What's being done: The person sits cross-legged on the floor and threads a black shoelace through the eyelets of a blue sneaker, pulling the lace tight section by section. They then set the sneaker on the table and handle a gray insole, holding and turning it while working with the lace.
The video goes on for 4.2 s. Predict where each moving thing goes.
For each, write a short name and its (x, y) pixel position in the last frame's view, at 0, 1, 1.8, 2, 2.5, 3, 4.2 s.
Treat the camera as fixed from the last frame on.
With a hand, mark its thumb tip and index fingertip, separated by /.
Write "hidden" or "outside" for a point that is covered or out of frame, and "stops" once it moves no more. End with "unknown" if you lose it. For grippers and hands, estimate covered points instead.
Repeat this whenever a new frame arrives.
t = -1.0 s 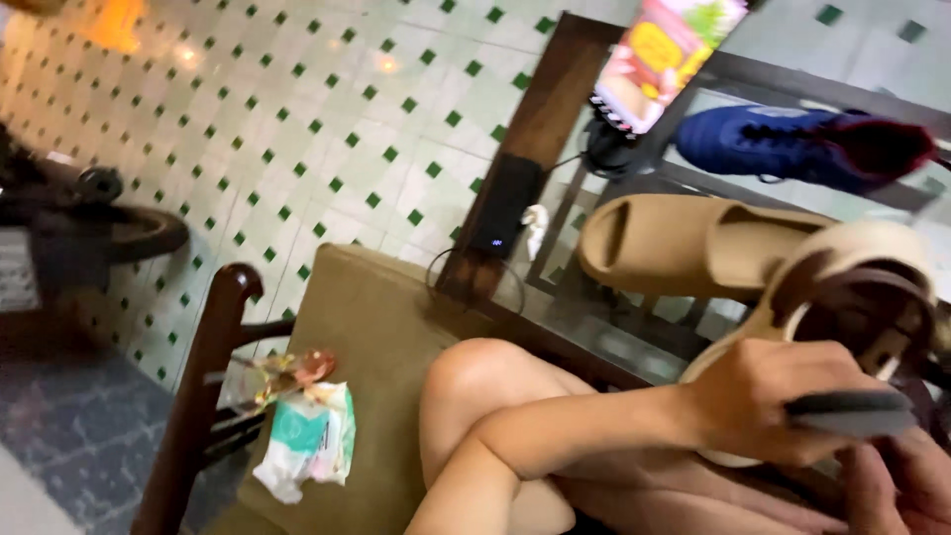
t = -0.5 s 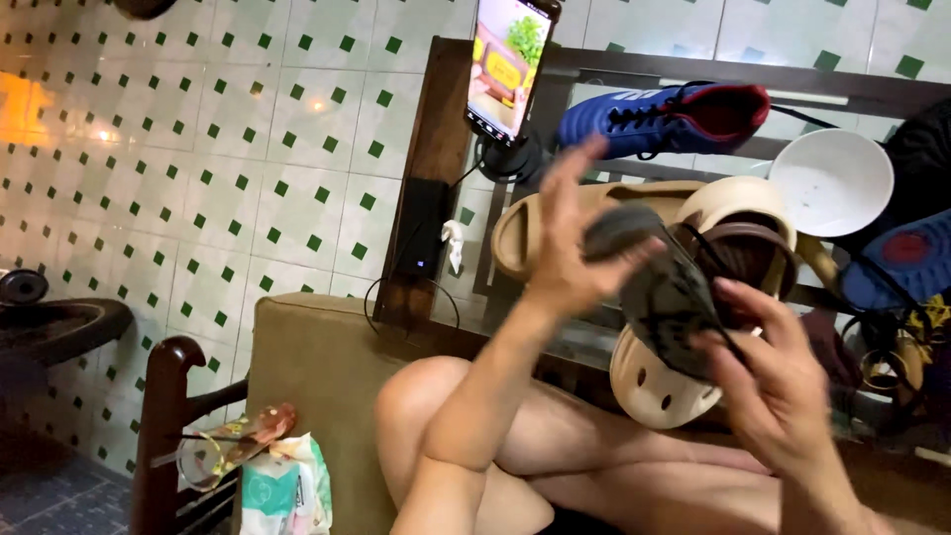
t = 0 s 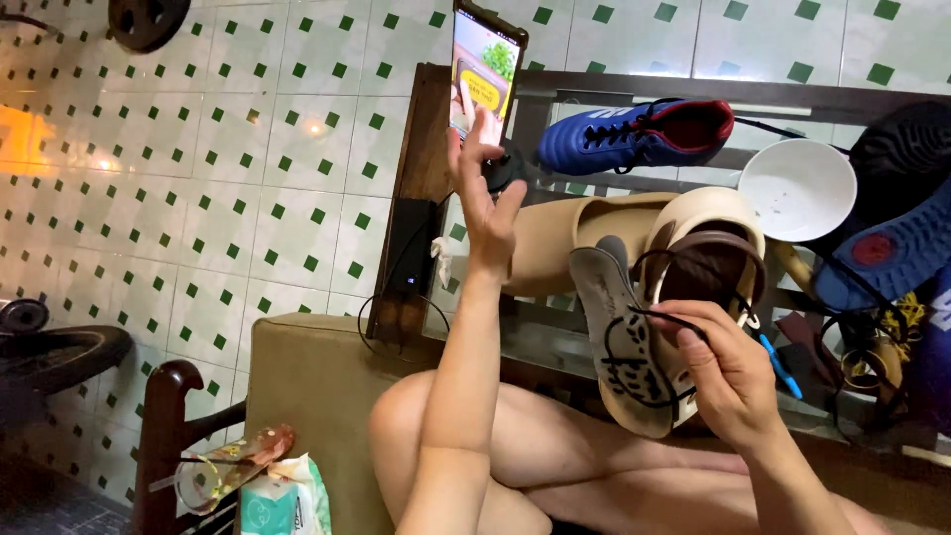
gray insole: (623, 340) (681, 320) (699, 318) (701, 317) (722, 308) (726, 316) (657, 288)
black shoelace: (651, 349) (718, 354) (674, 374) (677, 373) (691, 364) (716, 378) (778, 336)
left hand: (516, 192)/(499, 155) (693, 327)/(689, 293) (534, 175)/(459, 128) (548, 201)/(497, 142) (681, 306)/(667, 241) (719, 344)/(717, 323) (656, 272)/(653, 272)
right hand: (681, 338)/(654, 322) (782, 365)/(779, 313) (711, 354)/(712, 327) (710, 352)/(713, 326) (727, 346)/(730, 318) (740, 350)/(781, 311) (947, 468)/outside

